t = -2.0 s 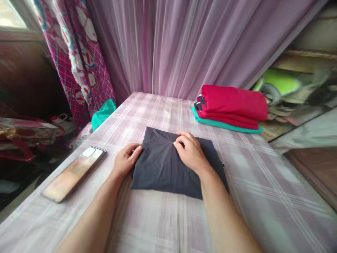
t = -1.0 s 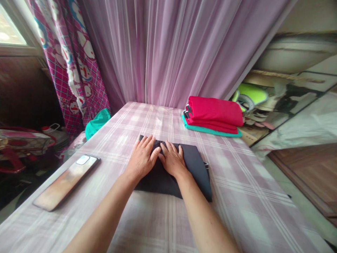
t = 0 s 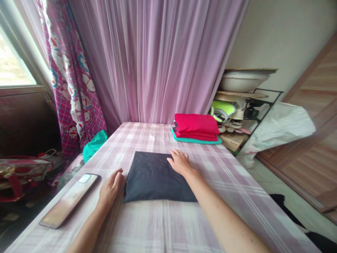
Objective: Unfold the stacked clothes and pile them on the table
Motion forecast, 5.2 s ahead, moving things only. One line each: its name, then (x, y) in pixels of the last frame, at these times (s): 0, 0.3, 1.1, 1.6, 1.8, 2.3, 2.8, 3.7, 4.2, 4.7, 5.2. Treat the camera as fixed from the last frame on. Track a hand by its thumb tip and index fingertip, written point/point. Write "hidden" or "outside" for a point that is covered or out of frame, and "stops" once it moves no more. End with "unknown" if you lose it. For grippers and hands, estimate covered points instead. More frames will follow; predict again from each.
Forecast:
dark jacket with mint panels: (161, 177) (160, 178) (167, 179) (196, 148) (198, 150) (198, 150) (198, 156) stops
left hand: (121, 173)/(124, 171) (113, 170)/(119, 171) (118, 172)/(120, 171) (120, 173)/(121, 172) (121, 173)/(121, 172) (121, 174)/(121, 172) (121, 175)/(122, 173) (121, 175)/(122, 173) stops
right hand: (168, 158)/(169, 151) (160, 159)/(162, 154) (170, 161)/(169, 158) (186, 148)/(186, 142) (179, 157)/(181, 152) (201, 162)/(190, 152) (186, 141)/(187, 134) (170, 177)/(164, 176) (179, 180)/(173, 178) (185, 176)/(182, 170) (180, 158)/(180, 155)

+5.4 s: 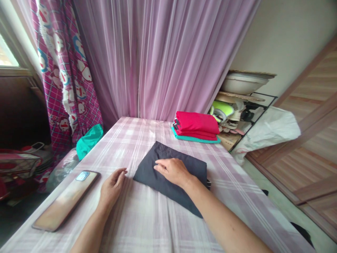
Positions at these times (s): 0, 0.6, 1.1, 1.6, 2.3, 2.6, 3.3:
dark jacket with mint panels: (174, 176) (168, 138) (158, 162) (157, 164) (158, 167) (164, 167) (171, 173)
left hand: (124, 172)/(126, 170) (117, 168)/(118, 166) (100, 168)/(103, 165) (109, 167)/(111, 165) stops
right hand: (157, 164)/(156, 161) (165, 113)/(166, 109) (187, 178)/(183, 177) (174, 147)/(172, 141) (161, 127)/(162, 132) (174, 145)/(180, 151) (165, 138)/(170, 143)

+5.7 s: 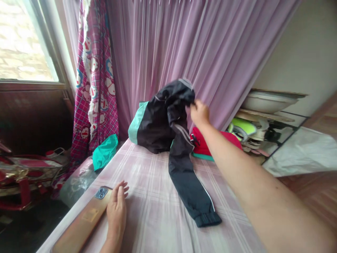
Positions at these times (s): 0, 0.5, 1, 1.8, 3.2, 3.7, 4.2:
dark jacket with mint panels: (168, 126) (169, 152) (155, 142) (179, 162) stops
red and navy dress: (224, 138) (224, 138) (224, 138) (211, 148) (218, 236) (228, 199) (161, 134)
left hand: (122, 186)/(125, 183) (126, 186)/(128, 183) (130, 186)/(127, 184) stops
right hand: (192, 111)/(190, 108) (193, 191)/(194, 178) (165, 139)/(167, 133) (203, 157)/(203, 159) (199, 180)/(200, 171) (207, 125)/(210, 126) (172, 128)/(171, 126)

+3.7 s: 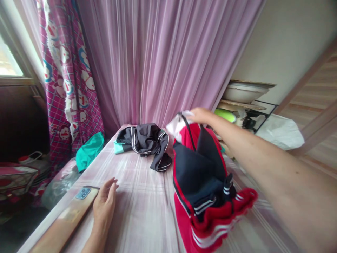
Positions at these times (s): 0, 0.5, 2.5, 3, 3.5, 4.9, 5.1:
red and navy dress: (205, 183) (143, 128) (140, 140) stops
red and navy dress: (199, 138) (199, 138) (199, 138) (181, 187) (185, 124) (153, 141) (153, 141)
red and navy dress: (200, 142) (200, 142) (200, 142) (200, 142) (200, 142) (200, 142) (197, 135)
right hand: (187, 116)/(190, 117) (155, 122)/(154, 120) (210, 157)/(205, 157) (204, 171)/(205, 173) (159, 90)/(154, 88) (189, 143)/(188, 138) (192, 141)/(191, 139)

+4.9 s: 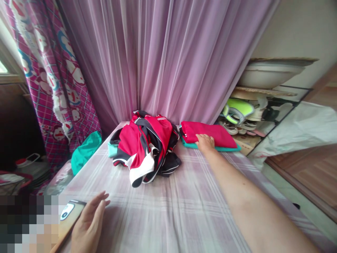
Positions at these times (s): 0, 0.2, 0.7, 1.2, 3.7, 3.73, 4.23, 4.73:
red and navy dress: (208, 134) (208, 135) (220, 194) (218, 172) (136, 140) (138, 144) (144, 140) (146, 136)
left hand: (106, 200)/(105, 195) (105, 200)/(105, 195) (106, 198)/(106, 191) (105, 197)/(107, 190) (98, 199)/(101, 191) (97, 199)/(99, 191) (139, 165)/(115, 144) (154, 157)/(153, 139)
right hand: (196, 141)/(195, 136) (200, 139)/(199, 136) (202, 178)/(197, 173) (207, 146)/(205, 141) (156, 107)/(152, 103) (157, 119)/(154, 116) (198, 182)/(193, 174) (202, 149)/(198, 141)

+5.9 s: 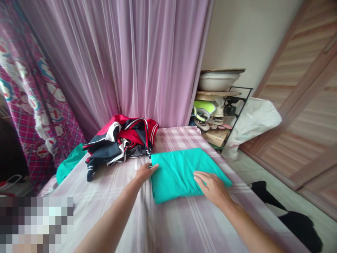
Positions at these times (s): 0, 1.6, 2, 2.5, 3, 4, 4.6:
teal jacket: (187, 174) hidden (187, 149) (127, 134) (132, 146) (141, 144) (163, 169)

